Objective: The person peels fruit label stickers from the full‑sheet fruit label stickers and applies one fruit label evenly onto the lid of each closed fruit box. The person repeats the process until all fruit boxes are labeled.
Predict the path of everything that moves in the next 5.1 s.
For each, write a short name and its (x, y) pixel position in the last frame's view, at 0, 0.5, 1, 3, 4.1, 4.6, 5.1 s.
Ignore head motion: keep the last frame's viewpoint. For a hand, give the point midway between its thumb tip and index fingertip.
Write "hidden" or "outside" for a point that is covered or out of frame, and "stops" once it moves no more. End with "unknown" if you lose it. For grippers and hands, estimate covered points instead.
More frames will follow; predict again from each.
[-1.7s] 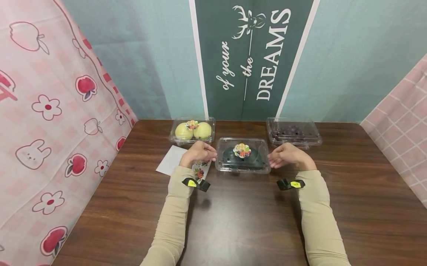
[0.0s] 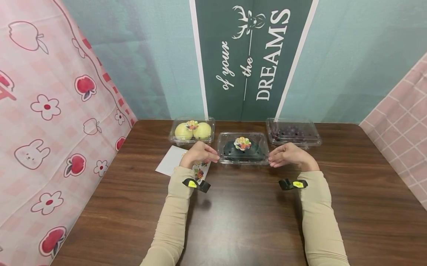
clear box of dark green fruit: (243, 149) (243, 143) (242, 140) (241, 131) stops
left hand: (222, 158) (223, 151) (223, 148) unknown
right hand: (275, 159) (274, 152) (273, 149) (274, 143) (331, 145) (328, 142) (327, 144)

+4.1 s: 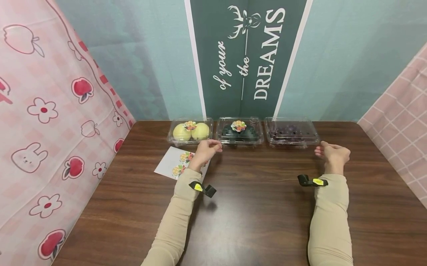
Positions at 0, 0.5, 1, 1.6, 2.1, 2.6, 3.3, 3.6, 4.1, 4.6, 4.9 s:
clear box of purple grapes: (292, 132) (292, 132) (292, 132) (294, 137) (295, 138) (295, 138) (297, 143) (297, 148) stops
left hand: (225, 144) (227, 146) (231, 147) (256, 158) (276, 153) (279, 148) (281, 156) (282, 161) (277, 151) stops
right hand: (329, 143) (325, 140) (325, 142) (330, 149) (331, 150) (331, 147) (333, 151) (335, 156) (335, 149) stops

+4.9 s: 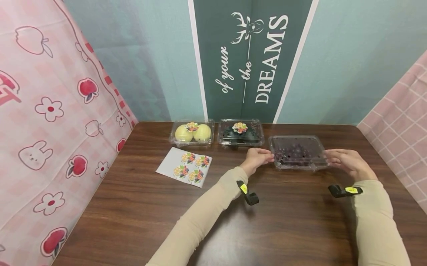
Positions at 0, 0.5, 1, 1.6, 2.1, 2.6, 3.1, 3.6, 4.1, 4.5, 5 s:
clear box of purple grapes: (298, 152) (300, 159) (300, 162) (297, 162) (293, 164) (288, 165) (281, 166) (275, 166) (268, 166) (261, 165) (254, 165)
left hand: (279, 155) (279, 161) (278, 162) (276, 161) (271, 163) (266, 165) (258, 165) (252, 164) (244, 164) (238, 163) (231, 163)
right hand: (331, 152) (332, 158) (333, 160) (329, 160) (326, 161) (320, 163) (312, 164) (305, 163) (298, 163) (291, 164) (284, 163)

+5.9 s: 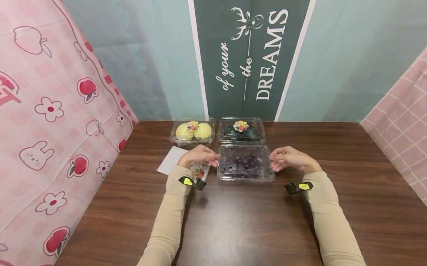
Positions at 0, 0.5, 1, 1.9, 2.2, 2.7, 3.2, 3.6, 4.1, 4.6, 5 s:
white sheet of fruit stickers: (183, 165) (183, 165) (183, 165) (185, 165) (185, 165) (185, 165) (184, 165) (185, 168) (187, 167) (189, 159) (191, 150)
colorful fruit label sticker: (204, 160) (204, 160) (204, 160) (202, 159) (202, 160) (201, 160) (200, 162) (199, 172) (204, 172) (206, 164) (201, 149)
left hand: (222, 159) (216, 157) (197, 156) (174, 158) (172, 157) (173, 161) (173, 158) (176, 156) (181, 153) (185, 146) (190, 144)
right hand: (276, 161) (275, 160) (277, 155) (276, 153) (277, 152) (277, 153) (280, 151) (279, 149) (272, 148) (244, 151) (224, 149)

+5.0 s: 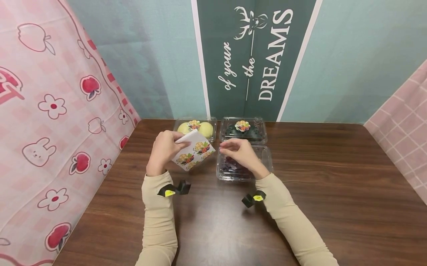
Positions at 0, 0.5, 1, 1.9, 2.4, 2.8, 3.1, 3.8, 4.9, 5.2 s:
white sheet of fruit stickers: (191, 150) (195, 152) (196, 139) (202, 140) stops
colorful fruit label sticker: (202, 149) (207, 152) (208, 146) (213, 140) (213, 140) (213, 140) (213, 143) (213, 147) stops
left hand: (191, 143) (196, 145) (181, 132) (198, 140) (200, 141) (200, 141) (200, 143) (206, 146) stops
right hand: (225, 149) (216, 149) (221, 146) (226, 142) (226, 142) (228, 139) (227, 139) (221, 143) (223, 146) (224, 146)

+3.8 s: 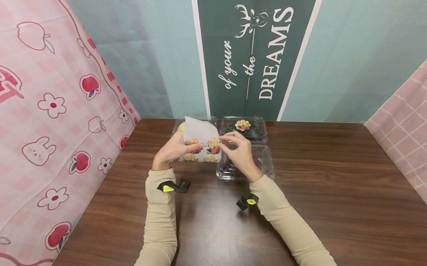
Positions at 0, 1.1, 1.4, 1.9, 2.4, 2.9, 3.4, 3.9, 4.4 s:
left hand: (206, 145) (207, 146) (208, 144) (208, 142) (199, 133) (196, 133) (194, 134) (193, 133) (190, 133)

